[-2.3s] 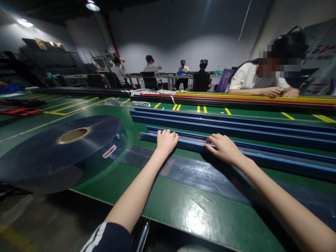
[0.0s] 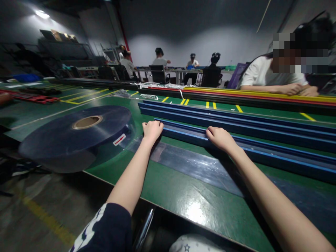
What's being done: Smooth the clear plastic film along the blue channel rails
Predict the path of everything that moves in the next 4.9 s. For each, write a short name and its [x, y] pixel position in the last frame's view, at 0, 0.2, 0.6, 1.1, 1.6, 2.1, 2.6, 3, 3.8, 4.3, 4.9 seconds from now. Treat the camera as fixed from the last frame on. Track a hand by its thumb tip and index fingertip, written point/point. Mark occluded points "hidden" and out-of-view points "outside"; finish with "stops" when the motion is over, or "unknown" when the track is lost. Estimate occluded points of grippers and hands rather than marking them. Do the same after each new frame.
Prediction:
blue channel rail: [243, 148] [244, 149] [241, 149] [244, 149] [247, 148] [248, 149] [250, 150] [250, 152] [239, 146] [227, 139] [225, 135]
left hand: [161, 123]/[160, 128] [160, 123]/[159, 128] [183, 127]/[183, 124] [182, 129]/[179, 131] [174, 125]/[171, 127] [175, 124]/[169, 128] [242, 137]/[233, 136] [251, 144]/[240, 140] [231, 137]/[225, 134] [212, 130]/[210, 128] [213, 127]/[214, 120]
right hand: [207, 131]/[208, 135] [207, 131]/[208, 135] [207, 130]/[208, 135] [208, 134]/[209, 133] [226, 136]/[225, 133] [237, 138]/[235, 135] [257, 145]/[254, 141] [269, 148]/[266, 144] [252, 142]/[249, 139] [245, 138]/[241, 133] [241, 133]/[239, 124]

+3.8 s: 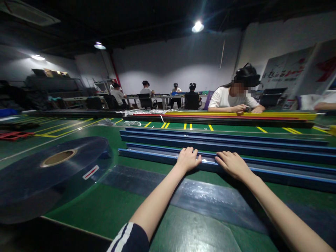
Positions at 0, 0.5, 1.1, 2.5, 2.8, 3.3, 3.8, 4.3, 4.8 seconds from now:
blue channel rail: [210, 163] [200, 158] [198, 154] [202, 150] [202, 149] [200, 146] stops
left hand: [200, 156]/[196, 154] [185, 152]/[185, 150] [186, 148]/[187, 142] [185, 143]/[185, 138] [184, 142]/[185, 137] [184, 140]/[184, 136] [182, 139]/[183, 135] [183, 133]/[183, 133] [193, 129]/[192, 128]
right hand: [216, 159]/[217, 156] [211, 156]/[210, 151] [209, 151]/[208, 143] [206, 144]/[207, 140] [205, 143]/[206, 139] [204, 140]/[205, 138] [202, 139]/[204, 137] [205, 134]/[205, 134] [206, 131]/[207, 128]

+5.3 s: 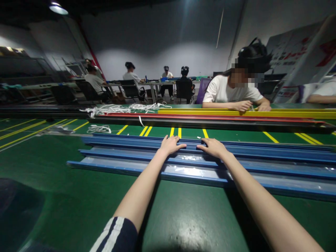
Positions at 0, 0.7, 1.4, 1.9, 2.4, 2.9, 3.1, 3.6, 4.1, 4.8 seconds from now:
blue channel rail: [192, 148] [192, 144] [196, 150] [208, 179] [205, 191] [200, 196] [198, 196] [181, 195] [174, 194] [154, 189]
left hand: [187, 146]/[181, 139] [186, 146]/[180, 136] [187, 154]/[178, 139] [199, 191]/[185, 168] [198, 204]/[184, 180] [190, 207]/[180, 181] [187, 208]/[178, 181] [166, 203]/[162, 180] [139, 198]/[139, 177] [204, 203]/[203, 189]
right hand: [197, 146]/[201, 140] [199, 146]/[209, 139] [206, 154]/[219, 145] [222, 192]/[234, 174] [220, 206]/[232, 190] [212, 209]/[223, 189] [209, 210]/[220, 188] [188, 212]/[201, 188] [234, 196]/[234, 192] [224, 191]/[227, 194]

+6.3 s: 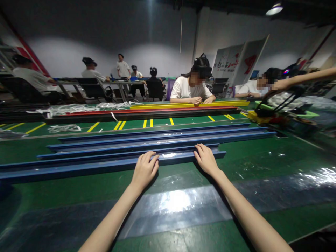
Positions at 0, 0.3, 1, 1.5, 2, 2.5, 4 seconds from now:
blue channel rail: [110, 165] [114, 167] [114, 167] [114, 168] [114, 165] [111, 167] [109, 178]
clear plastic film strip: [123, 160] [123, 160] [123, 160] [123, 160] [123, 160] [127, 161] [153, 156]
left hand: [157, 162]/[159, 156] [173, 179]/[171, 178] [186, 198]/[182, 185] [177, 192]/[176, 188] [173, 191]/[175, 187] [172, 191]/[175, 186] [159, 180]/[167, 169]
right hand: [195, 152]/[194, 146] [196, 154]/[195, 146] [196, 160]/[196, 149] [197, 162]/[197, 151] [219, 148]/[226, 141] [218, 152]/[220, 149] [209, 162]/[202, 150]

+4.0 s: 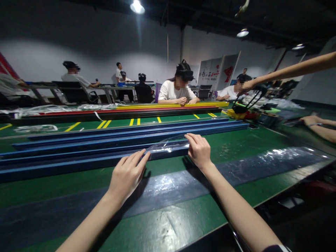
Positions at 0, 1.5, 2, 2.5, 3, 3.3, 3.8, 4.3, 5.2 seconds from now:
blue channel rail: [87, 164] [103, 160] [67, 165] [63, 166] [70, 166] [77, 164] [75, 164] stops
clear plastic film strip: [139, 152] [107, 142] [91, 144] [95, 156] [99, 157] [100, 156] [100, 158] stops
left hand: [142, 165]/[150, 154] [99, 141]/[98, 131] [98, 149]/[102, 136] [93, 158]/[94, 150] [93, 166]/[94, 152] [122, 163]/[121, 147] [143, 166]/[147, 154] [144, 167]/[151, 155] [144, 167]/[151, 155]
right hand: [191, 146]/[185, 136] [185, 154]/[176, 144] [184, 153]/[177, 143] [181, 152]/[178, 145] [180, 153]/[178, 144] [177, 157]/[172, 147] [179, 151]/[180, 146] [180, 149]/[179, 145] [193, 142]/[197, 148]

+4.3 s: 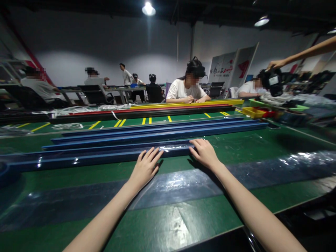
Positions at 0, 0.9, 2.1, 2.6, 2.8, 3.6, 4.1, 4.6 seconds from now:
clear plastic film strip: [117, 153] [115, 153] [112, 152] [115, 153] [114, 154] [116, 152] [120, 151] [111, 148]
left hand: [157, 164]/[163, 152] [156, 163]/[162, 152] [155, 160]/[156, 149] [158, 163]/[164, 152] [157, 163]/[164, 152] [156, 160]/[159, 147] [162, 166]/[170, 154] [161, 162]/[162, 152]
right hand: [191, 147]/[190, 143] [205, 140]/[208, 148] [203, 142]/[204, 147] [198, 144]/[200, 150] [200, 142]/[202, 148] [183, 156]/[180, 153] [178, 163]/[172, 155] [188, 150]/[190, 153]

